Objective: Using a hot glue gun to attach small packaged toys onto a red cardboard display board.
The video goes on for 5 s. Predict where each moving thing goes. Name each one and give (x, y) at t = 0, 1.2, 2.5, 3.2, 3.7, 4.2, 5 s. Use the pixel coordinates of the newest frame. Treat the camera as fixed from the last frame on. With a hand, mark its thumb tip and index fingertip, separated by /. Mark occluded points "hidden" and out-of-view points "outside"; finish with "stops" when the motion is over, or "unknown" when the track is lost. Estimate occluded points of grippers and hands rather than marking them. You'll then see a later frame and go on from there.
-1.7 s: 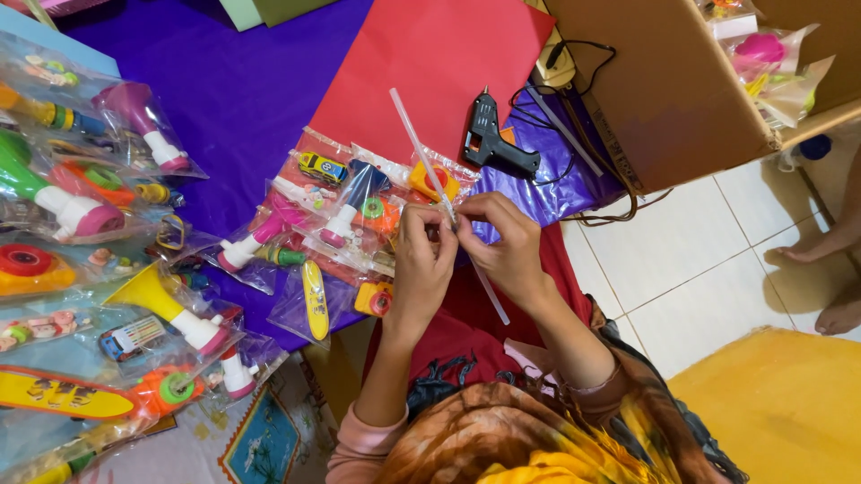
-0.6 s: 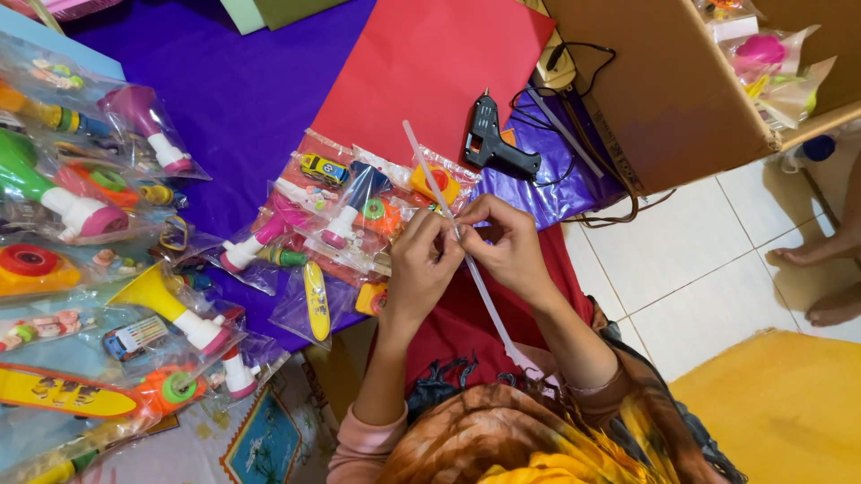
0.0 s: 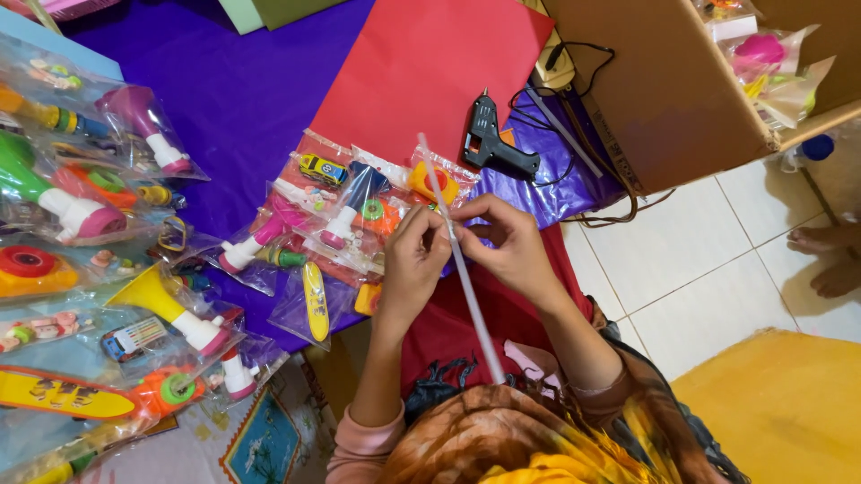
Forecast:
long translucent glue stick: (455, 242) (451, 249) (455, 222) (456, 217) (445, 224) (445, 228) (454, 216)
left hand: (449, 228)/(446, 242) (450, 240)/(450, 252) (452, 233)/(449, 220) (446, 224)/(448, 222) (427, 216)/(437, 218) (427, 209)/(440, 218) (443, 220)/(443, 215)
right hand: (453, 233)/(454, 217) (455, 227)/(464, 250) (464, 220)/(462, 233) (455, 224)/(466, 248) (452, 221)/(455, 246) (459, 222)/(460, 249) (452, 225)/(459, 218)

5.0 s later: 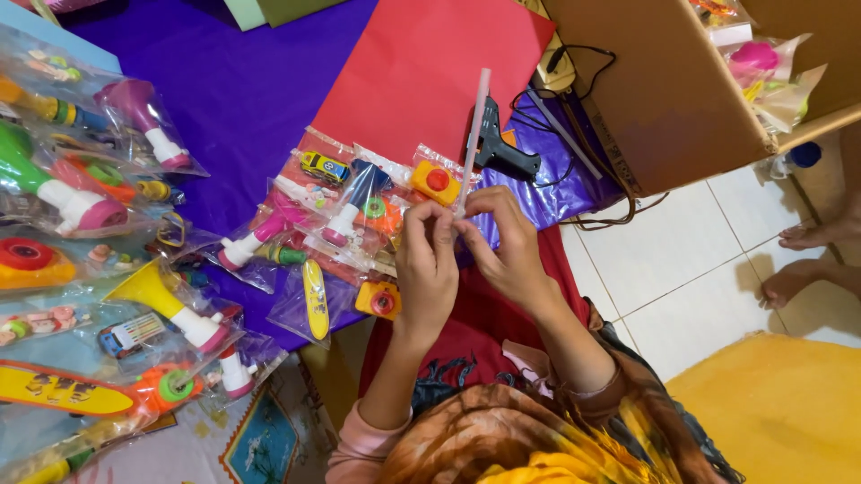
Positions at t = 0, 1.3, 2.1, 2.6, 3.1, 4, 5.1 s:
long translucent glue stick: (459, 212) (447, 209) (446, 215) (450, 222) (453, 217) (453, 214) (488, 214)
right hand: (457, 221)/(464, 215) (458, 211)/(456, 211) (456, 211)/(450, 205) (456, 210)/(452, 206) (457, 213)/(458, 208) (456, 213)/(452, 232) (498, 203)/(484, 228)

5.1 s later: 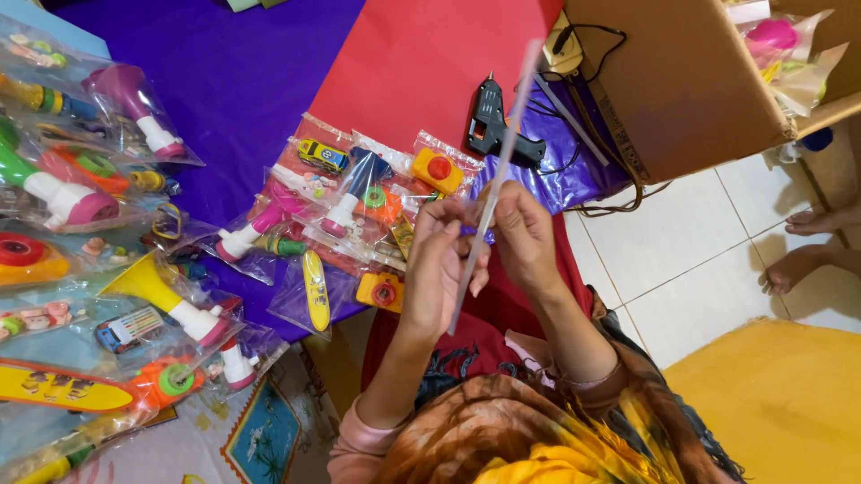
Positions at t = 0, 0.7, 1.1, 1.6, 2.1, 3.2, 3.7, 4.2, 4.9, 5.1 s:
long translucent glue stick: (490, 206) (488, 209) (483, 208) (480, 202) (485, 204) (496, 210) (484, 193) (511, 193) (481, 185) (491, 187)
left hand: (453, 224)/(456, 207) (465, 222)/(491, 237) (476, 226)/(486, 220) (470, 214)/(466, 200) (474, 213)/(474, 201) (478, 217)/(478, 208) (475, 219)/(477, 207) (498, 214)/(526, 226) (511, 227)/(504, 211) (506, 225)/(506, 219)
right hand: (500, 195)/(485, 221) (497, 210)/(477, 201) (479, 208)/(488, 215) (487, 197)/(492, 207) (494, 203)/(500, 217) (512, 216)/(515, 226) (546, 190)/(541, 203) (550, 199)/(538, 208) (518, 215)/(523, 226) (519, 213)/(519, 228)

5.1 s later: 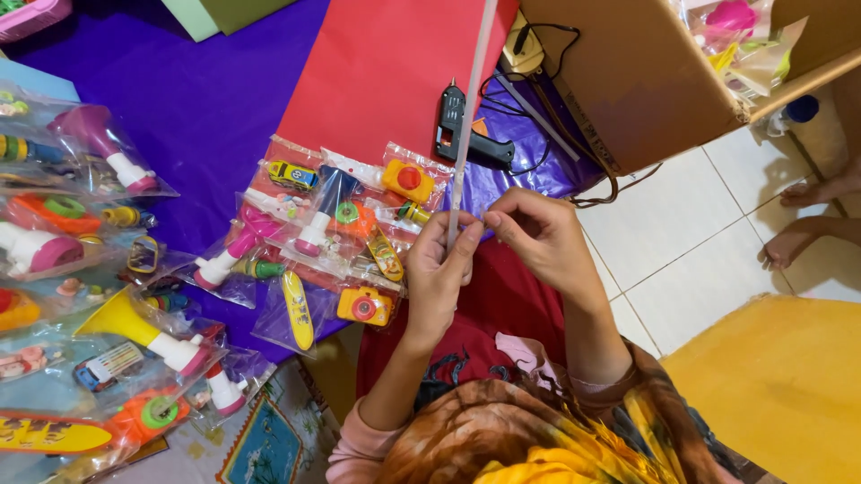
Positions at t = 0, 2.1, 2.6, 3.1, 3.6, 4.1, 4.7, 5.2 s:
long translucent glue stick: (457, 192) (425, 188) (439, 196) (455, 200) (449, 204) (444, 203) (422, 195) (448, 194)
left hand: (475, 229)/(475, 223) (412, 211)/(424, 233) (425, 232)/(463, 258) (439, 232)/(470, 249) (431, 228)/(458, 249) (430, 226)/(451, 228) (409, 214)/(439, 239) (430, 219)/(454, 244)
right hand: (485, 216)/(487, 232) outside (463, 232)/(466, 210) (452, 216)/(457, 215) (451, 208)/(444, 216) (448, 205)/(437, 206) (437, 206)/(428, 188) (445, 206)/(448, 206)

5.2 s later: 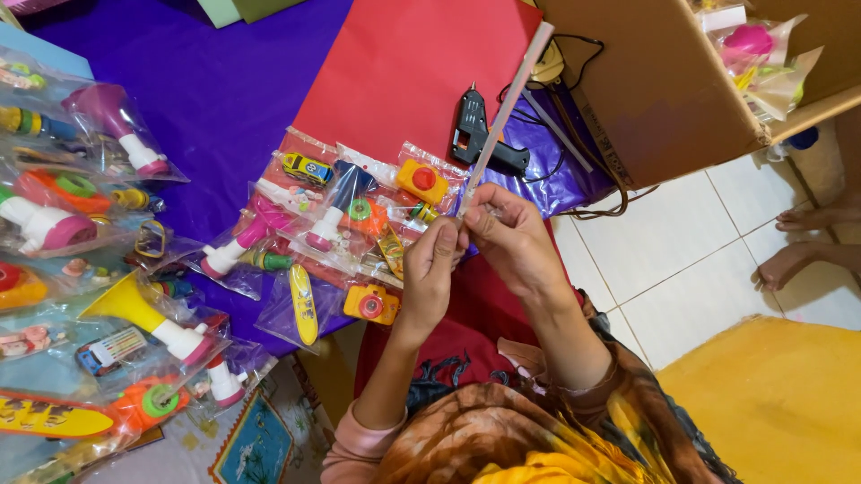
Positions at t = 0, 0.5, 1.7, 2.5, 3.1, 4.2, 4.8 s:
long translucent glue stick: (467, 198) (469, 199) (458, 242) (468, 230) (463, 221) (466, 214) (461, 212)
left hand: (449, 222)/(470, 248) (458, 221)/(475, 239) (447, 244)/(471, 264) (448, 247)/(471, 256) (454, 248)/(469, 241) (454, 246)/(470, 226) (458, 242)/(462, 222)
right hand: (463, 209)/(465, 210) (469, 207)/(463, 211) (468, 227)/(462, 235) (476, 224)/(461, 212) (494, 218)/(483, 206) (473, 216)/(472, 221) (467, 222)/(468, 214)

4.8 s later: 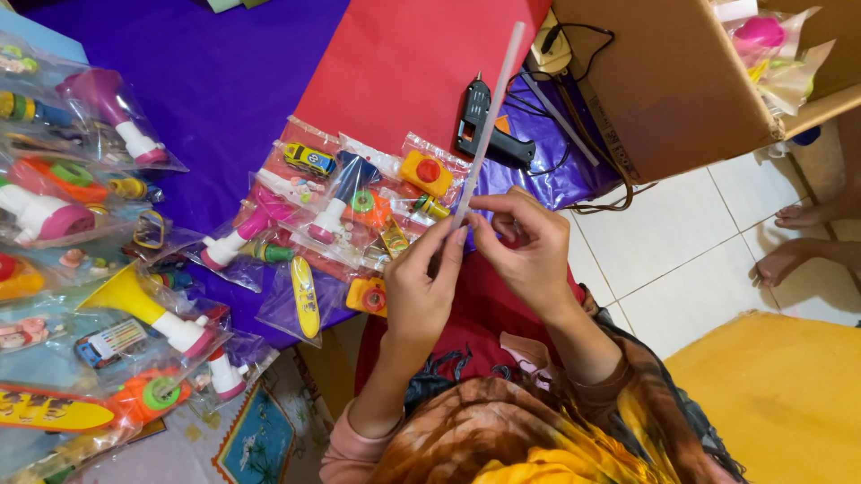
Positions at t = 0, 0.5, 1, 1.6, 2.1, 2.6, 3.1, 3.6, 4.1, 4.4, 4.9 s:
long translucent glue stick: (463, 206) (463, 207) (470, 210) (465, 203) (469, 211) (469, 209) (464, 198) (473, 200) (478, 210) stops
left hand: (460, 236)/(464, 215) (461, 238)/(460, 216) (460, 242)/(476, 224) (459, 235)/(469, 215) (452, 238)/(480, 253) (449, 233)/(468, 247) (451, 230)/(464, 236) (461, 234)/(467, 233) (456, 238)/(478, 252) stops
right hand: (469, 215)/(470, 207) (473, 205)/(469, 209) (477, 217)/(479, 222) (467, 216)/(468, 211) (475, 211)/(473, 219) (475, 218)/(471, 222) (508, 198)/(494, 199) (484, 204)/(482, 192) (478, 213)/(480, 204) (476, 217)/(473, 201) (479, 220)/(477, 207)

